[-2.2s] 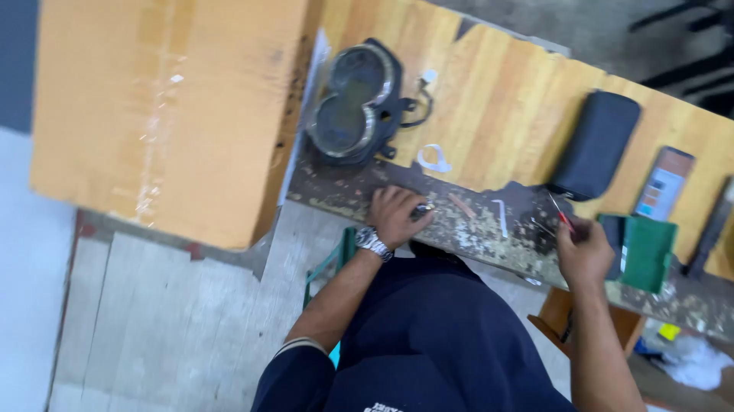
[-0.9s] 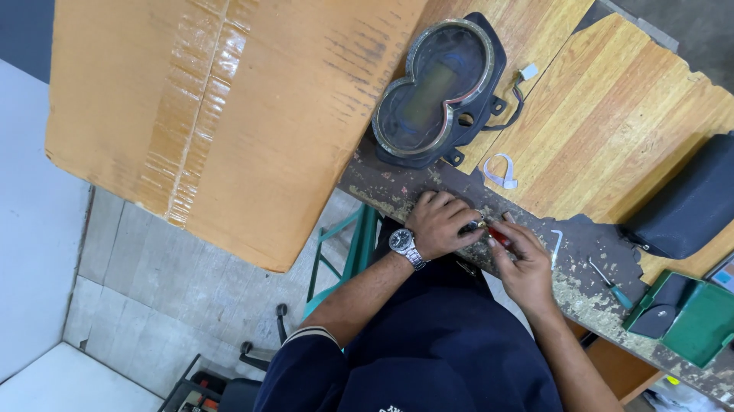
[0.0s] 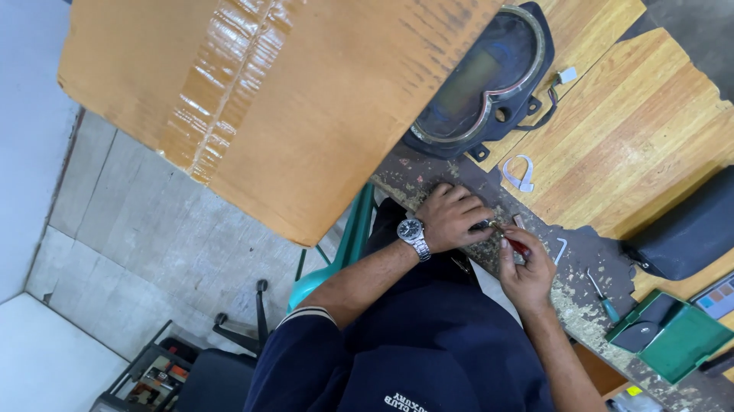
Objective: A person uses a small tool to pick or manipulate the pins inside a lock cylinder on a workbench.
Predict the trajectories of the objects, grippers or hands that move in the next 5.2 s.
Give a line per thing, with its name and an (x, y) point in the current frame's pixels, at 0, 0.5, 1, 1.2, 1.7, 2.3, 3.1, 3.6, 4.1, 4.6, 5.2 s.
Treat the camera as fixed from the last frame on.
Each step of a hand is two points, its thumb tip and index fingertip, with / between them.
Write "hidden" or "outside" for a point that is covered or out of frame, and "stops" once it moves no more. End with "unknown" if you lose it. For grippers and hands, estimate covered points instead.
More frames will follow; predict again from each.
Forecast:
small red-handled screwdriver: (515, 243) (513, 245) (512, 245) (513, 246) (514, 247) (512, 245) (511, 245) (509, 244) (510, 243) (508, 243) (530, 250)
right hand: (502, 238)/(506, 234) (504, 238)/(507, 235) (505, 239)/(508, 236) (505, 239)/(507, 237) (504, 239)/(507, 236) (502, 238)/(504, 234) (504, 241)/(503, 235) (501, 239)/(501, 233) (503, 237)/(503, 231) (499, 238)/(499, 231) (521, 242)/(520, 238)

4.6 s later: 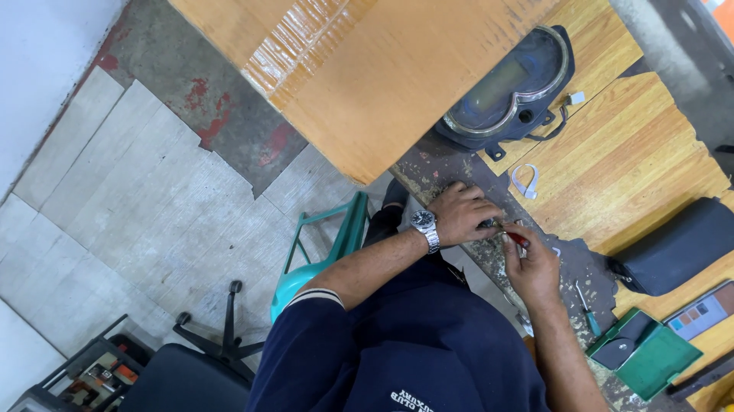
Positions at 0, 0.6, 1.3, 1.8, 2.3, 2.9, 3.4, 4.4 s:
small red-handled screwdriver: (515, 237) (537, 241) (568, 211) stops
right hand: (504, 235)/(505, 228) (526, 238)/(527, 233) (556, 210)/(563, 220) (498, 239)/(515, 228) (496, 227)/(506, 223) (495, 231)/(504, 222) (496, 230)/(504, 222) (493, 237)/(504, 220)

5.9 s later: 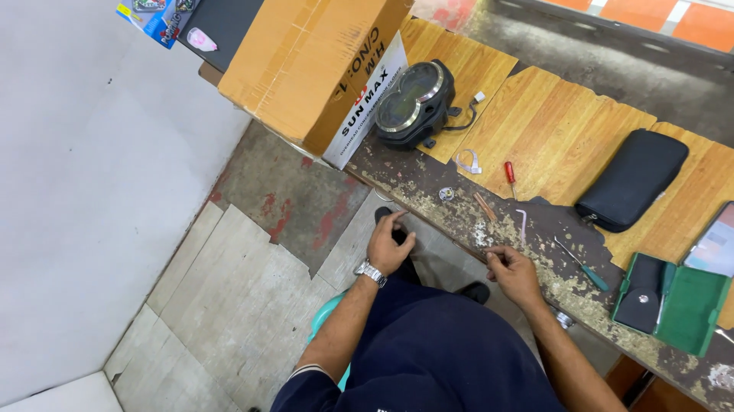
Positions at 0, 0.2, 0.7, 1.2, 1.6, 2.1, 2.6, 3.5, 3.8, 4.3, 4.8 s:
metal lock cylinder housing: (446, 195) (446, 195) (442, 193) (448, 200) (445, 195) (445, 191) (438, 182) (437, 192) stops
brass lock core: (495, 254) (489, 247) (446, 193) (453, 201) (450, 199) (448, 194) (442, 187) (444, 203) (444, 206) (439, 191) (436, 189)
left hand: (413, 236)/(404, 212) (428, 216)/(420, 179) (412, 200)/(430, 176) (417, 190)/(424, 182) (433, 189)/(438, 182) (442, 196)/(456, 184) (435, 185)/(448, 167) (432, 194)/(446, 180) stops
right hand: (493, 256)/(488, 252) (487, 246)/(485, 244) (431, 196)/(454, 186) (442, 205)/(456, 196) (440, 201)/(452, 192) (439, 199)/(450, 186) (435, 190)/(444, 176) (437, 200)/(442, 192) (440, 205)/(444, 199) (433, 194)/(441, 186) (431, 194)/(439, 183)

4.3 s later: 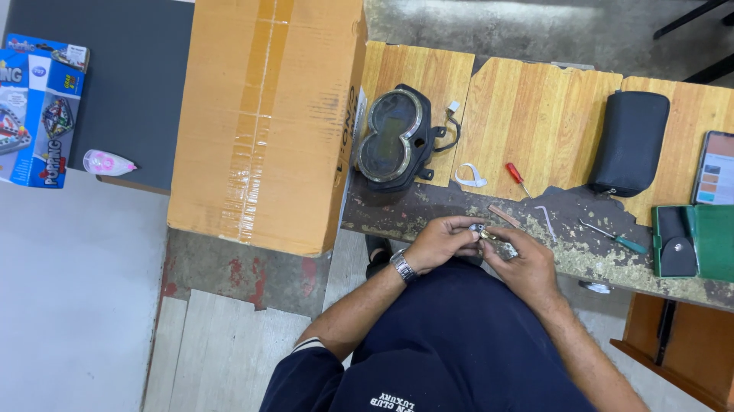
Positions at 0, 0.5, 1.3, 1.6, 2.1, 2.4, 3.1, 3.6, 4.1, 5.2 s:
left hand: (478, 236)/(483, 219) (477, 236)/(483, 217) (477, 238)/(482, 215) (479, 239)/(485, 216) (481, 237)/(483, 216) (485, 239)/(482, 211) (480, 247)/(493, 225) (485, 251)/(497, 227) (483, 245)/(491, 222) (470, 235)/(482, 215)
right hand: (480, 240)/(486, 229) (481, 242)/(487, 229) (483, 243)/(489, 231) (483, 241)/(488, 230) (486, 238)/(489, 230) (495, 232)/(496, 221) (494, 248)/(497, 227) (492, 252)/(495, 238) (492, 243)/(496, 235) (480, 233)/(478, 223)

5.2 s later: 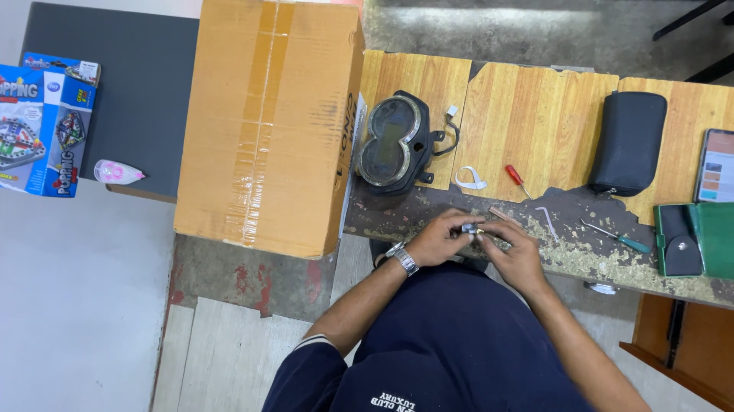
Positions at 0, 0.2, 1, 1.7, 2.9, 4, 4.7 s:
small red-handled screwdriver: (516, 180) (516, 180) (509, 170) (474, 211) (461, 216) stops
brass lock core: (478, 231) (473, 226) (465, 222) (463, 222) (466, 222) stops
left hand: (471, 238)/(481, 218) (463, 228)/(474, 212) (467, 228)/(465, 217) stops
right hand: (480, 235)/(478, 225) (472, 228)/(471, 217) (510, 185)/(522, 187) (479, 228)/(488, 218) (474, 224)/(475, 219) stops

